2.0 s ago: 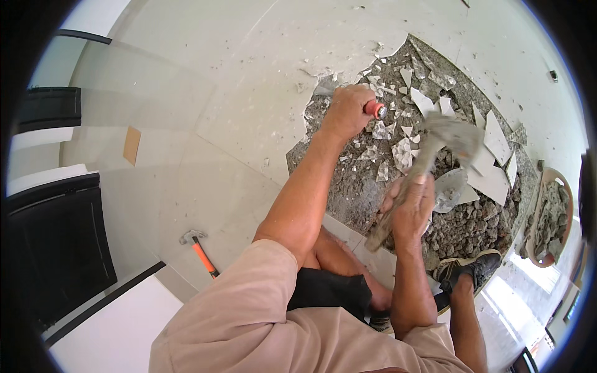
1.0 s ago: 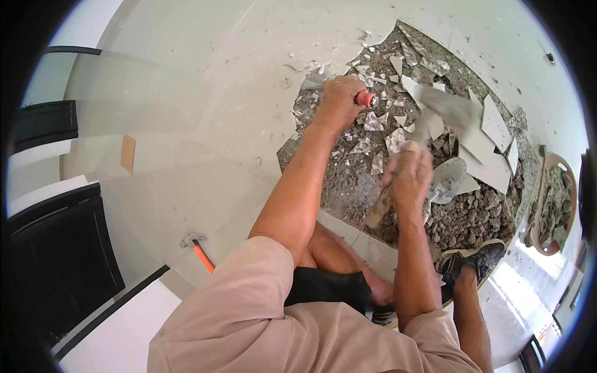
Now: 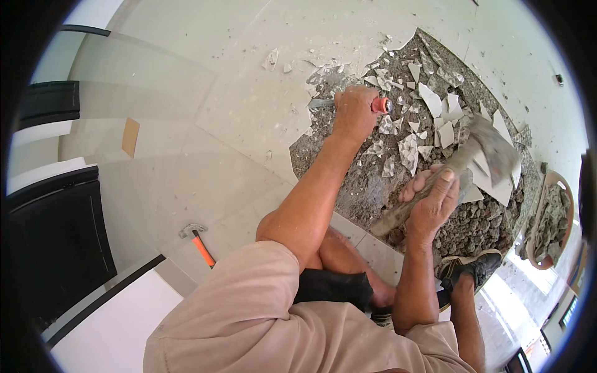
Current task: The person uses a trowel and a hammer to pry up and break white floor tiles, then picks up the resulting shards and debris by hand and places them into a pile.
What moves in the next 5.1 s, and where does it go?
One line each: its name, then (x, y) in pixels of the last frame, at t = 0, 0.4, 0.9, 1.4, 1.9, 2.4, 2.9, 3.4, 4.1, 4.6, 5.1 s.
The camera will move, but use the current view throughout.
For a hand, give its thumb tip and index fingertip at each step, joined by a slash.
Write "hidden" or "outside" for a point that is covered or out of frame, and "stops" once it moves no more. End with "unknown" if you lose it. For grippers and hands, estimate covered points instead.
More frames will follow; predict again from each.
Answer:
steel chisel with red grip: (377, 104) (374, 106) (369, 106) (378, 107) (362, 100) (384, 131) (379, 138) (379, 139) (375, 131) (350, 131) (351, 126)
heavy hammer with wooden handle: (459, 162) (461, 160) (402, 149) (457, 167) (392, 158) (427, 178) (404, 177) (439, 177) (406, 182) (441, 177) (404, 167)
left hand: (380, 108)/(371, 107) (376, 107)/(371, 105) (369, 116)/(366, 106) (365, 110)/(375, 107) (356, 107)/(358, 103) (390, 138)/(381, 134) (385, 136)/(380, 138) (378, 137)/(378, 137) (371, 126)/(371, 126) (355, 136)/(347, 136) (359, 127)/(350, 125)
right hand: (450, 170)/(433, 170) (451, 162)/(437, 164) (400, 158)/(395, 168) (422, 160)/(414, 164) (385, 166)/(378, 176) (422, 189)/(408, 196) (398, 186)/(391, 198) (427, 182)/(416, 189) (401, 189)/(391, 200) (424, 184)/(412, 189) (405, 187)/(400, 188)

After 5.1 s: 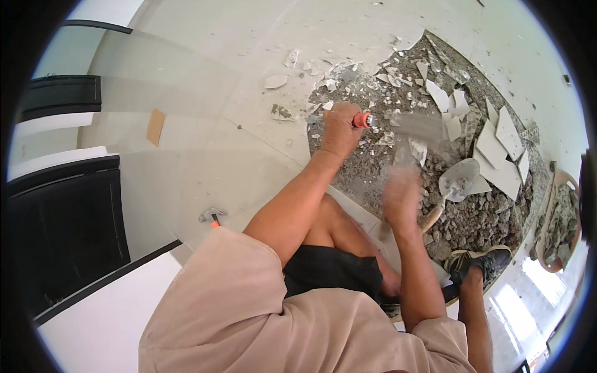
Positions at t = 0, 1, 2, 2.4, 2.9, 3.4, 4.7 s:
steel chisel with red grip: (359, 119) (361, 125) (365, 122) (366, 124) (373, 126) (375, 127) (385, 151)
heavy hammer with wooden handle: (407, 154) (385, 162) (392, 164) (399, 156) (416, 181) (411, 191) (407, 191)
left hand: (367, 120)/(358, 118) (363, 125)/(358, 124) (367, 125)/(362, 122) (362, 122)/(361, 121) (367, 128)/(366, 128) (377, 133)/(372, 130) (378, 154)/(377, 150)
right hand: (408, 172)/(404, 174) (392, 169)/(389, 178) (389, 168)/(386, 180) (398, 158)/(393, 173) (416, 184)/(410, 197) (410, 195)/(406, 207) (406, 196)/(406, 202)

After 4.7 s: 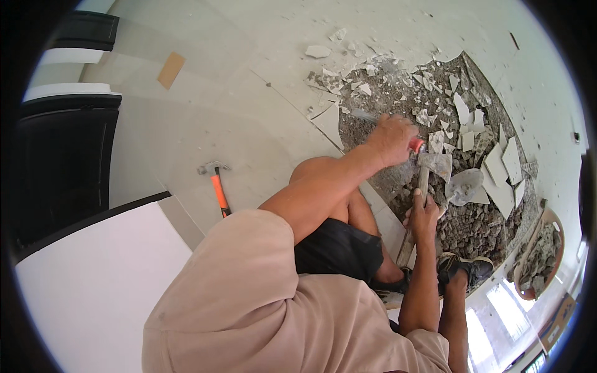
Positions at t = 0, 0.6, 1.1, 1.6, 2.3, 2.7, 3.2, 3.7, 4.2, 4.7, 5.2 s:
steel chisel with red grip: (412, 143) (248, 138) stops
metal trowel with wooden handle: (462, 188) (462, 188) (462, 188) (462, 188) (462, 188) (462, 188) (462, 188) (462, 188) (469, 195) (346, 135) (350, 128)
triangular white tile shard: (327, 122) (330, 124) (383, 123) (455, 110) stops
broad angular white tile shard: hidden hidden (322, 106) (322, 106) (322, 106) (321, 106) (327, 91) (403, 133) (469, 186) stops
left hand: (405, 144)/(405, 140) (257, 137)/(247, 122) stops
right hand: (419, 190)/(415, 197) (338, 118)/(347, 103) (381, 114)/(392, 105) (337, 118)/(349, 95) (338, 101)/(347, 92) (332, 114)/(318, 100) (332, 114)/(320, 105) (377, 127)/(378, 118) (447, 211)/(458, 214) (374, 144)/(379, 143) (374, 140)/(381, 138)

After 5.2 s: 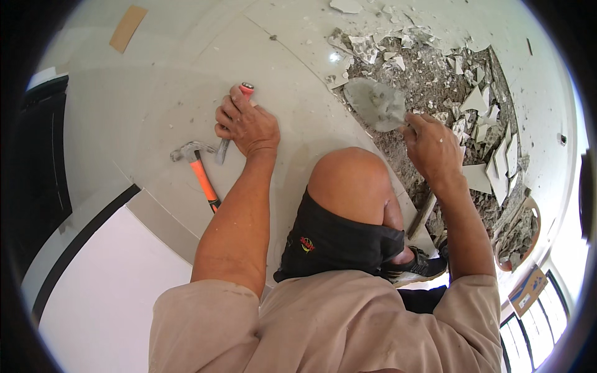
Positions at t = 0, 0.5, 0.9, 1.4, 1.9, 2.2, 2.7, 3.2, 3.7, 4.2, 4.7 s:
metal trowel with wooden handle: (379, 107) (378, 98) (346, 100) (347, 97) (381, 115) (375, 107) (408, 109) (422, 134) (339, 21) (508, 99) (500, 108)
right hand: (408, 127)/(413, 124) (407, 120)/(403, 127) (370, 113)/(364, 129) (368, 108)/(366, 124) (400, 133)/(406, 153) (394, 128)/(395, 145) (384, 123)/(387, 140) (411, 156)/(408, 168) (314, 54)/(310, 63) (456, 96)/(449, 96) (444, 117)/(433, 121)

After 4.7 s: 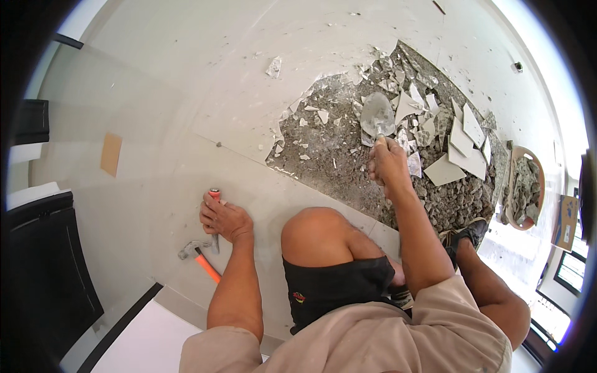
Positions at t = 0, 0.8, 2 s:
metal trowel with wooden handle: (377, 117) (338, 114) (398, 84)
right hand: (376, 140)/(370, 148) (345, 139)/(332, 145) (391, 86)/(385, 89)

